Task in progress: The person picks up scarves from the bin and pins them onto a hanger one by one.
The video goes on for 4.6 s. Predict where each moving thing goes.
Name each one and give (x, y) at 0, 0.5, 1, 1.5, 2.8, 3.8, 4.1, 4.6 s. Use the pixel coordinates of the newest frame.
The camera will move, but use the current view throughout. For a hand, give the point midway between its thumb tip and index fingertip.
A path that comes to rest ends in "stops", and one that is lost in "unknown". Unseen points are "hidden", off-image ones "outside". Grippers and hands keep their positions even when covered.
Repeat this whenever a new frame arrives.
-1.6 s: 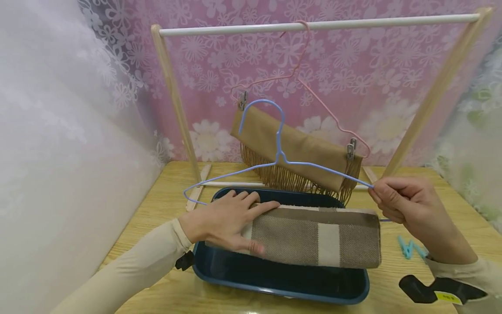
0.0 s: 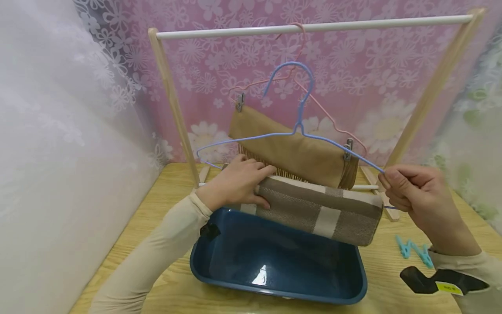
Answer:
blue wire hanger: (299, 130) (292, 142) (296, 141) (303, 147) (294, 150) (291, 147) (288, 148) (292, 145)
brown and cream plaid scarf: (302, 208) (300, 218) (300, 219) (311, 218) (296, 220) (298, 222) (293, 221) (299, 217)
teal clothespin: (404, 247) (404, 247) (404, 247) (404, 247) (404, 247) (400, 246) (405, 243) (411, 207)
left hand: (280, 194) (281, 209) (279, 214) (250, 172) (227, 179) stops
right hand: (389, 181) (387, 182) (385, 183) (392, 183) (395, 184) (399, 239) (402, 239) (417, 202)

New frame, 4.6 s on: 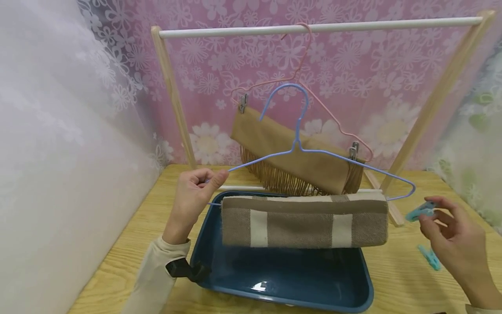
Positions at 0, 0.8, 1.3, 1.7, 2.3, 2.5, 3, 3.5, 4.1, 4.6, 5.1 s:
blue wire hanger: (297, 147) (324, 156) (324, 155) (331, 159) (341, 164) (341, 165) (344, 168) (313, 155) (271, 143) (260, 142) (252, 137)
brown and cream plaid scarf: (304, 222) (327, 228) (328, 227) (329, 228) (328, 228) (329, 234) (329, 229) (317, 231) (274, 214) (269, 216) (265, 210)
teal clothespin: (420, 212) (260, 201) (258, 197) (252, 209) (250, 216) (249, 219) (249, 221) (233, 206) (202, 193) (197, 192) (191, 190)
left hand: (229, 181) (252, 190) (255, 190) (256, 194) (262, 198) (260, 199) (260, 199) (244, 186) (208, 174) (200, 172) (194, 170)
right hand: (425, 207) (264, 198) (259, 195) (259, 197) (260, 206) (258, 207) (257, 209) (262, 205) (393, 205) (441, 239) (433, 252)

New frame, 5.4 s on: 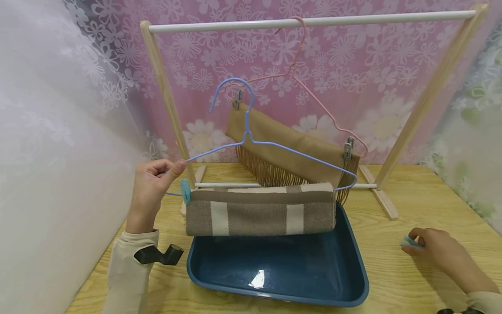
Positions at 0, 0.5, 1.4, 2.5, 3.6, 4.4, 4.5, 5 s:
blue wire hanger: (248, 138) (256, 143) (265, 148) (264, 149) (261, 148) (273, 161) (273, 159) (260, 142)
brown and cream plaid scarf: (260, 212) (264, 214) (264, 214) (266, 219) (266, 222) (264, 219) (263, 220) (271, 223)
teal clothespin: (413, 243) (384, 205) (344, 196) (353, 199) (351, 205) (339, 206) (337, 205) (344, 197)
left hand: (188, 171) (196, 172) (199, 174) (199, 176) (195, 175) (197, 180) (197, 179) (196, 175)
right hand: (409, 246) (384, 201) (341, 195) (348, 197) (351, 203) (339, 209) (335, 206) (357, 187)

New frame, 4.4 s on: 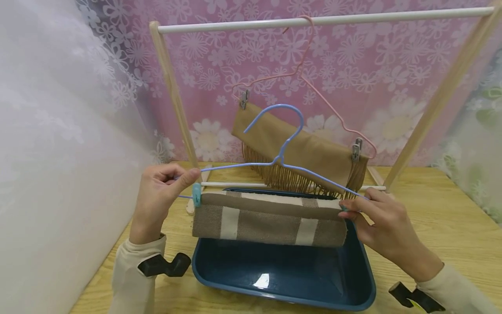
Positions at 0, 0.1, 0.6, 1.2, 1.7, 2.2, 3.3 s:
blue wire hanger: (278, 161) (279, 160) (266, 142) (268, 143) (263, 141) (262, 144) (319, 155)
brown and cream plaid scarf: (269, 220) (268, 220) (276, 223) (275, 224) (273, 223) (267, 221) (315, 239)
teal clothespin: (197, 194) (196, 194) (200, 196) (198, 197) (192, 197) (190, 195) (234, 200)
teal clothespin: (345, 208) (345, 207) (352, 199) (357, 204) (358, 202) (346, 202) (411, 230)
left hand: (202, 179) (203, 178) (202, 174) (202, 176) (197, 175) (194, 173) (245, 179)
right hand: (346, 211) (342, 208) (365, 189) (359, 199) (365, 195) (348, 201) (408, 204)

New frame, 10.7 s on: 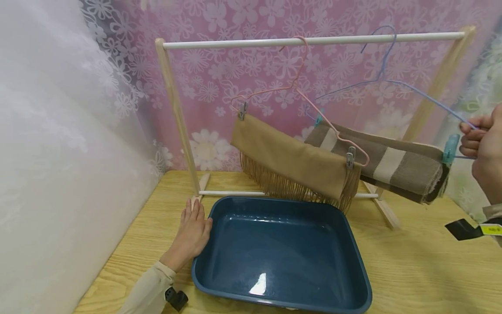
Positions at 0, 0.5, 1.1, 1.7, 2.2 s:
blue wire hanger: hidden (372, 68) (377, 57) (373, 84) hidden
brown and cream plaid scarf: hidden (364, 153) (361, 147) (366, 166) hidden
teal clothespin: hidden (313, 107) (307, 100) (312, 118) hidden
teal clothespin: hidden (432, 144) (431, 138) (426, 162) hidden

